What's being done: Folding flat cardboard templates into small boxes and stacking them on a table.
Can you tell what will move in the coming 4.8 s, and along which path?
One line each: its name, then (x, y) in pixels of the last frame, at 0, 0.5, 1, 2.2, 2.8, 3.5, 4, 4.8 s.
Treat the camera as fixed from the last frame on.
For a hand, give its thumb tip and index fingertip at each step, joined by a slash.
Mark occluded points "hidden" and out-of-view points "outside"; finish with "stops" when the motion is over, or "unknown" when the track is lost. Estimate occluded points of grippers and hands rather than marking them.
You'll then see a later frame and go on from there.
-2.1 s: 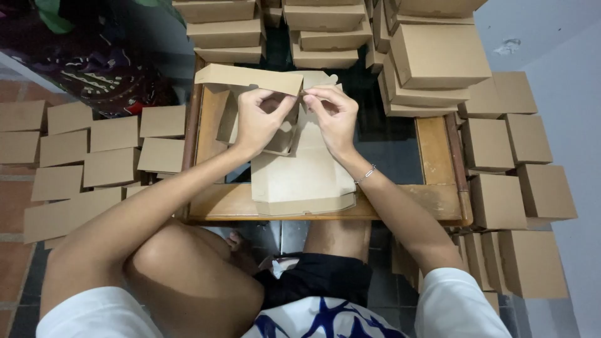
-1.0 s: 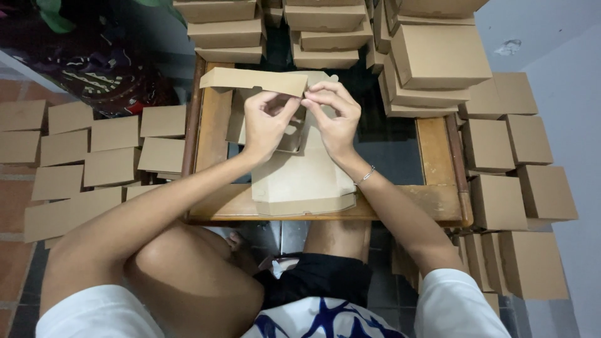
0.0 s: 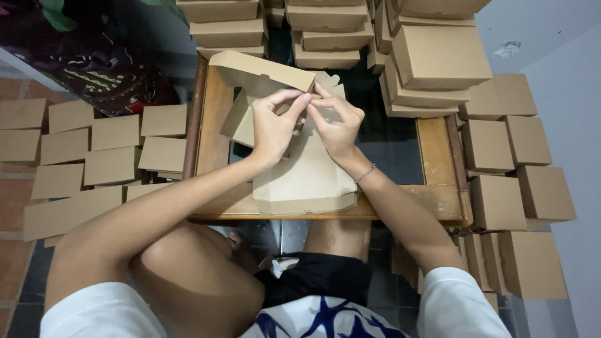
brown cardboard clamshell box: (263, 99) (261, 113) (273, 123) (331, 124) (266, 71) (286, 89) (280, 86) (281, 90)
left hand: (309, 98)/(310, 93) (315, 96)/(319, 86) (338, 130)/(340, 94) (284, 85)/(292, 103) (253, 55)/(251, 75) (312, 109)/(330, 101) (315, 108)/(310, 96) (321, 104)/(317, 103)
right hand: (307, 101)/(310, 103) (315, 96)/(322, 86) (323, 89)/(322, 84) (307, 115)/(299, 115) (316, 88)/(310, 97) (327, 102)/(322, 81) (319, 95)/(321, 89) (332, 85)/(328, 80)

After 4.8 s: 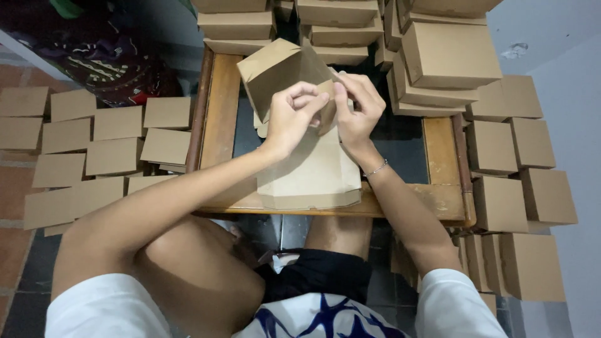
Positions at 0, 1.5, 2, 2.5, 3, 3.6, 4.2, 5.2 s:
brown cardboard clamshell box: (285, 83) (273, 92) (274, 93) (276, 93) (274, 93) (270, 93) (267, 93) (273, 91)
left hand: (326, 98)/(322, 97) (325, 93)/(325, 86) (323, 94)/(326, 87) (323, 95)/(325, 87) (322, 95)/(325, 85) (319, 90)/(323, 84) (312, 89)/(313, 82) (326, 91)/(321, 64)
right hand: (338, 79)/(335, 74) (331, 75)/(327, 76) (334, 80)/(330, 80) (334, 80)/(332, 91) (330, 79)/(330, 71) (324, 83)/(323, 78) (319, 88)/(321, 81) (320, 92)/(336, 58)

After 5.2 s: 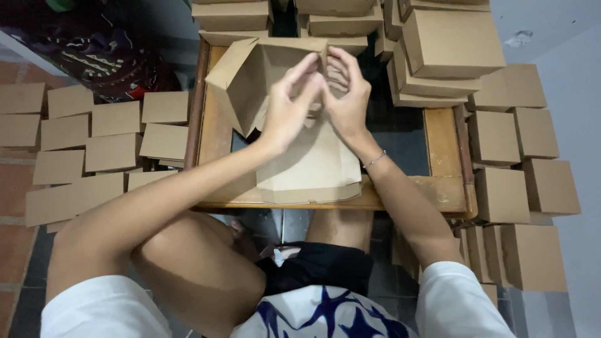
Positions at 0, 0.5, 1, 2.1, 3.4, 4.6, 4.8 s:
brown cardboard clamshell box: (268, 83) (307, 64) (302, 63) (314, 72) (307, 99) (289, 75) (291, 91)
left hand: (321, 82)/(317, 54) (357, 123)/(356, 68) (283, 99)/(259, 9) (327, 118)/(307, 66) (315, 107)/(307, 63) (241, 32)/(255, 29) (274, 46)/(282, 50)
right hand: (316, 83)/(332, 47) (349, 59)/(349, 46) (351, 56)/(353, 49) (344, 67)/(333, 69) (346, 62)/(343, 49) (334, 90)/(348, 33) (322, 150)/(325, 47)

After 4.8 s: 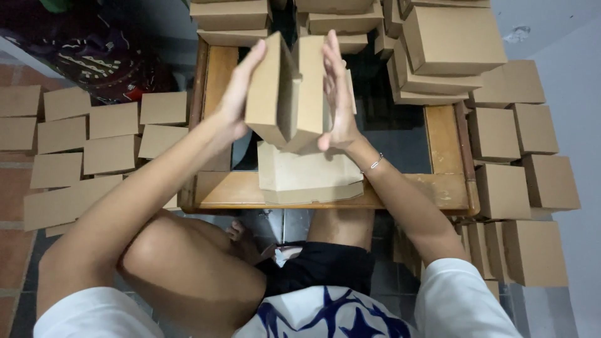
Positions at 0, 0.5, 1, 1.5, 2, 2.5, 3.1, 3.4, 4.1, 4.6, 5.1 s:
brown cardboard clamshell box: (287, 92) (309, 84) (311, 88) (310, 91) (310, 91) (313, 91) (308, 95) (300, 104) (297, 109) (311, 88) (296, 77)
left hand: (269, 46)/(278, 50) (302, 80)/(279, 36) (311, 110)/(296, 47) (309, 118)/(301, 56) (309, 115)/(304, 79) (313, 119)/(307, 86) (275, 54)/(277, 43) (279, 64)/(284, 58) (288, 71)/(292, 63) (289, 72)/(284, 41) (286, 77)/(255, 32)
right hand: (319, 151)/(322, 47) (318, 124)/(333, 41) (330, 123)/(333, 44) (327, 128)/(320, 50) (334, 124)/(329, 50) (337, 132)/(338, 53) (327, 142)/(327, 55) (316, 152)/(317, 65) (311, 161)/(307, 73) (366, 60)/(321, 45) (326, 73)/(333, 43)

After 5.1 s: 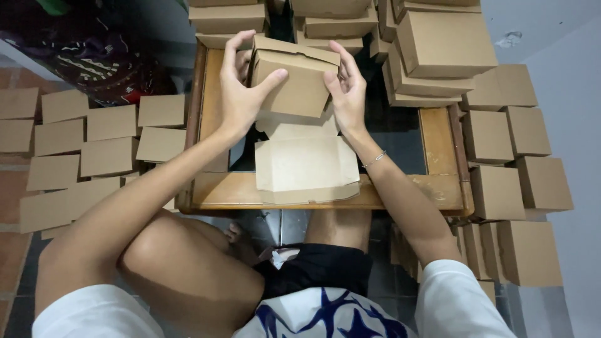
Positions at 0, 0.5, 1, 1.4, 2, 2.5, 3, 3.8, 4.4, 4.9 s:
brown cardboard clamshell box: (294, 77) (283, 63) (285, 65) (296, 78) (307, 69) (303, 77) (313, 55) (303, 71) (288, 75) (347, 55)
left hand: (284, 77)/(253, 32) (269, 63)/(245, 39) (275, 72)/(240, 35) (301, 90)/(277, 40) (303, 96)/(255, 18) (293, 102)/(286, 66) (292, 83)/(246, 14) (292, 93)/(272, 53) (309, 94)/(318, 81) (336, 91)/(289, 14)
right hand: (324, 73)/(331, 44) (309, 87)/(318, 54) (304, 90)/(332, 42) (298, 91)/(298, 56) (325, 76)/(346, 35) (305, 86)/(321, 44) (329, 73)/(361, 29) (305, 81)/(331, 39) (301, 98)/(318, 49) (354, 98)/(387, 40)

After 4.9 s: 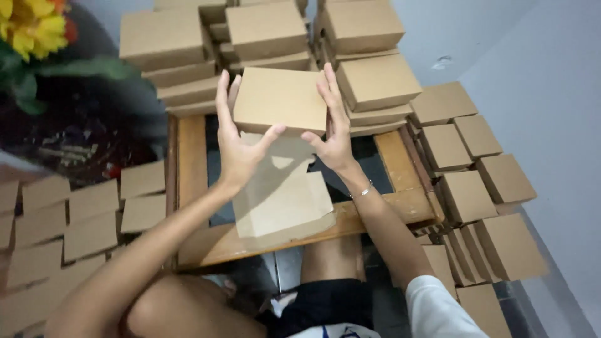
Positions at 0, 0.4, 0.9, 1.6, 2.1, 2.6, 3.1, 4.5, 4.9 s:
brown cardboard clamshell box: (281, 101) (360, 62) (393, 45) (388, 48) (384, 53) stops
left hand: (283, 130)/(225, 77) (345, 99)/(313, 54) (372, 77)/(364, 40) (377, 89)/(349, 55) (288, 125)/(294, 108) (254, 133)/(246, 102) (258, 135)/(252, 104) (234, 128)/(242, 127) (235, 134)/(242, 133)
right hand: (298, 135)/(316, 82) (384, 85)/(407, 52) (426, 59)/(431, 41) (417, 66)/(438, 42) (351, 109)/(382, 82) (271, 126)/(268, 108) (266, 126)/(266, 99) (290, 117)/(274, 120) (287, 126)/(274, 122)

